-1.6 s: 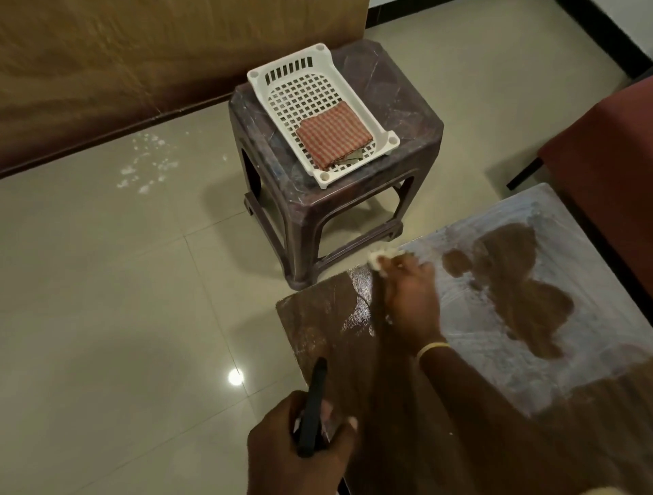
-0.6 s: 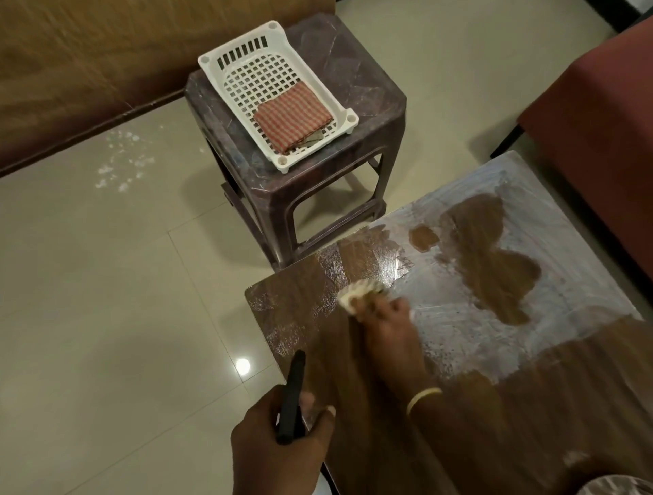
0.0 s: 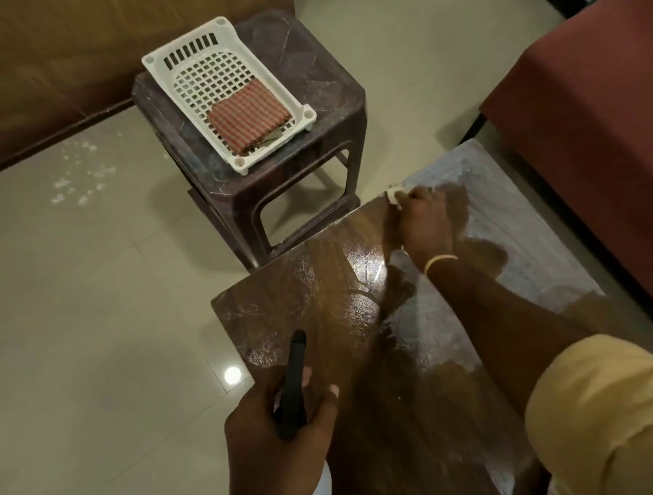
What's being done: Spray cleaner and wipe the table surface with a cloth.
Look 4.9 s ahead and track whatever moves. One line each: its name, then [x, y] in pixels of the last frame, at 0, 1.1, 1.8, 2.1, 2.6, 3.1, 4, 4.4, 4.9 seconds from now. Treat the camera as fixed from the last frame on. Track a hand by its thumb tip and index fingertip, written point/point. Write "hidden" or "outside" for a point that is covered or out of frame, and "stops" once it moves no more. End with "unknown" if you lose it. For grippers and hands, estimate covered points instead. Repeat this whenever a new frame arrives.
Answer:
white spray bottle with black nozzle: [294, 418] [400, 390] [429, 404] [463, 402] [486, 352] [483, 324] [464, 293] [460, 286] [456, 275]
cream checked wiping cloth: [402, 196] [414, 362] [518, 316] [477, 321] [538, 324] [530, 304] [529, 261] [501, 243] [486, 200]
left hand: [338, 394]/[312, 379] [442, 390]/[418, 378] [491, 369]/[468, 366] [520, 362]/[492, 361] [560, 307]/[521, 299] [558, 287]/[524, 282] [521, 256]/[497, 252] [512, 251]/[491, 250] [497, 238]/[486, 236]
right hand: [402, 212]/[398, 202] [393, 385]/[393, 361] [516, 346]/[511, 321] [454, 351]/[454, 324] [520, 341]/[526, 316] [506, 323]/[515, 295] [512, 281]/[524, 250] [483, 253]/[485, 234] [477, 218]/[476, 204]

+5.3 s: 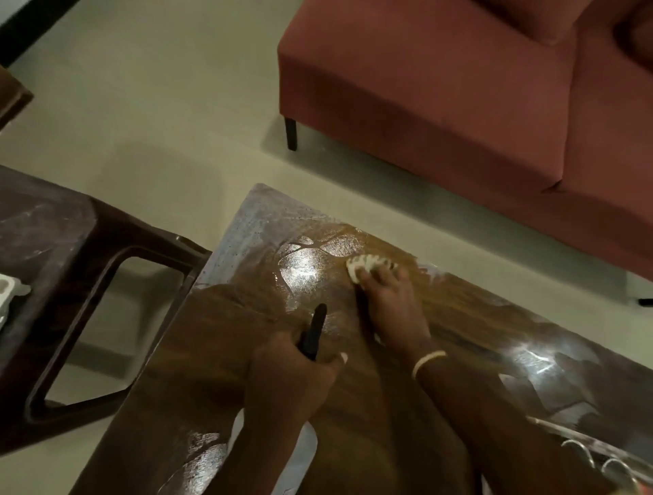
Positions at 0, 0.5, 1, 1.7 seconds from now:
white spray bottle with black nozzle: [290, 429] [328, 431] [267, 442] [205, 427]
cream checked wiping cloth: [369, 269] [444, 267] [304, 304] [259, 218]
left hand: [350, 350]/[319, 351] [385, 351]/[359, 355] [300, 353]/[285, 365] [235, 332]/[213, 361]
right hand: [371, 294]/[365, 269] [450, 291]/[445, 271] [308, 331]/[294, 312] [244, 250]/[235, 231]

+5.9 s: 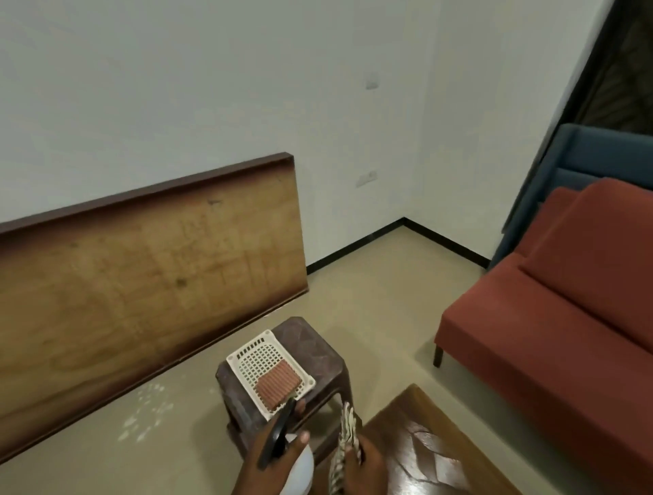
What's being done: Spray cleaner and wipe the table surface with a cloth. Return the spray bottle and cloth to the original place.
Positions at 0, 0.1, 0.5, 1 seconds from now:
white spray bottle with black nozzle: [289, 457] [259, 422] [231, 345] [248, 346]
cream checked wiping cloth: [346, 441] [320, 417] [271, 356] [274, 361]
left hand: [299, 424]/[288, 391] [289, 400]/[280, 369] [247, 329]/[246, 320] [259, 338]/[259, 332]
right hand: [341, 445]/[336, 433] [320, 426]/[320, 414] [278, 367]/[274, 356] [264, 371]/[275, 359]

